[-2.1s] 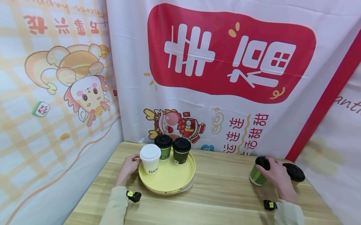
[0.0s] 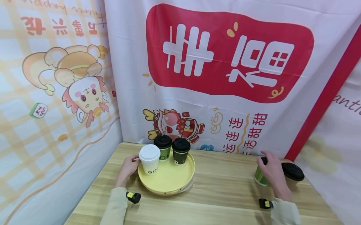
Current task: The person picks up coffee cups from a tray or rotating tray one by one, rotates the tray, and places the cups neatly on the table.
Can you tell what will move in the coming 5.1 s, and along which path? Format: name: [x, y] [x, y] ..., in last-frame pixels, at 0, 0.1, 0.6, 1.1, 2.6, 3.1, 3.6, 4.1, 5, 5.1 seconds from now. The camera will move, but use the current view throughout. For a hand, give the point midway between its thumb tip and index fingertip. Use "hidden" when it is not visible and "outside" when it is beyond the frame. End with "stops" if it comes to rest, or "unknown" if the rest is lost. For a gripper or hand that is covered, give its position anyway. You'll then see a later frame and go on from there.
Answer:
left hand: [139, 157] [139, 157] [139, 157] [139, 157] [139, 157] [139, 156] [139, 157] [139, 159] [145, 178] [146, 180]
right hand: [257, 154] [256, 154] [243, 151] [222, 149] [192, 160] stops

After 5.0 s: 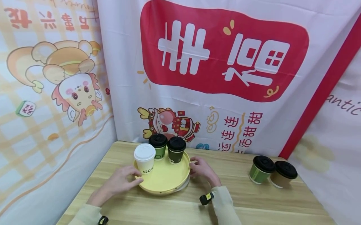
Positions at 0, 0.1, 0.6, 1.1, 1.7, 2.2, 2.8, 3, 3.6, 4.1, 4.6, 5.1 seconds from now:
left hand: [140, 178] [140, 180] [140, 186] [139, 185] [136, 181] [143, 184] [146, 189] [146, 189] [140, 185] [146, 182] [157, 190] [155, 191]

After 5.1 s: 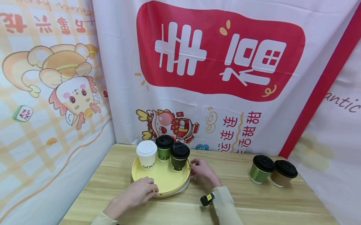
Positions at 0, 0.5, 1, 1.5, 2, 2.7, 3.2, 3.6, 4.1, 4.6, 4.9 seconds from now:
black paper cup with black lid: [179, 157] [180, 159] [180, 160] [181, 160] [180, 160] [180, 164] [180, 165] [180, 165] [179, 166] [177, 170] [176, 171]
white paper cup with white lid: [147, 154] [149, 153] [149, 152] [150, 152] [150, 151] [154, 149] [154, 149] [154, 149] [155, 150] [160, 149] [161, 148]
green lettered paper cup with black lid: [165, 148] [167, 148] [167, 148] [168, 148] [168, 148] [172, 149] [172, 149] [172, 149] [174, 149] [177, 150] [178, 151]
left hand: [155, 193] [150, 192] [153, 189] [164, 191] [162, 191] [153, 191] [163, 189] [168, 190] [164, 192] [154, 193] [152, 191]

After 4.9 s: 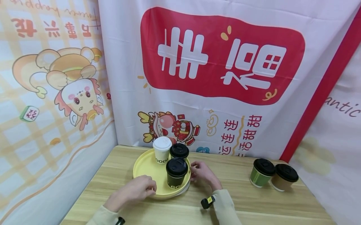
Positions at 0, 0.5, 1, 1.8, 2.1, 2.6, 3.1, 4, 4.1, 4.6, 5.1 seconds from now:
left hand: [152, 192] [151, 170] [142, 156] [133, 154] [134, 156] stops
right hand: [187, 167] [187, 168] [187, 167] [187, 167] [187, 167] [188, 167] [191, 161] [182, 158] [178, 159] [169, 168] [169, 169]

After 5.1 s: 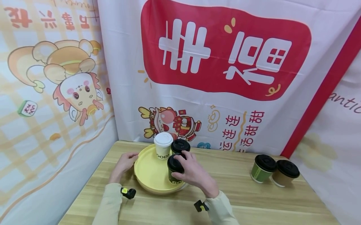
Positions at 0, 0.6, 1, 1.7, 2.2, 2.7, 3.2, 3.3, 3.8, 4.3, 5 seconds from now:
black paper cup with black lid: [176, 169] [176, 169] [176, 169] [184, 163] [204, 154] [217, 155] [229, 157] [231, 158] [237, 163] [239, 165] [241, 165]
right hand: [170, 165] [171, 164] [171, 165] [182, 156] [204, 147] [216, 147] [227, 149] [229, 150] [235, 153] [236, 155] [238, 147]

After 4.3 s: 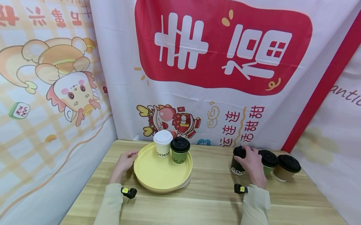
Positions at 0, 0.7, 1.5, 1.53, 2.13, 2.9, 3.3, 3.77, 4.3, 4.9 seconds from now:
right hand: [236, 152] [238, 144] [216, 143] [215, 143] [203, 150] [193, 157] [189, 159] stops

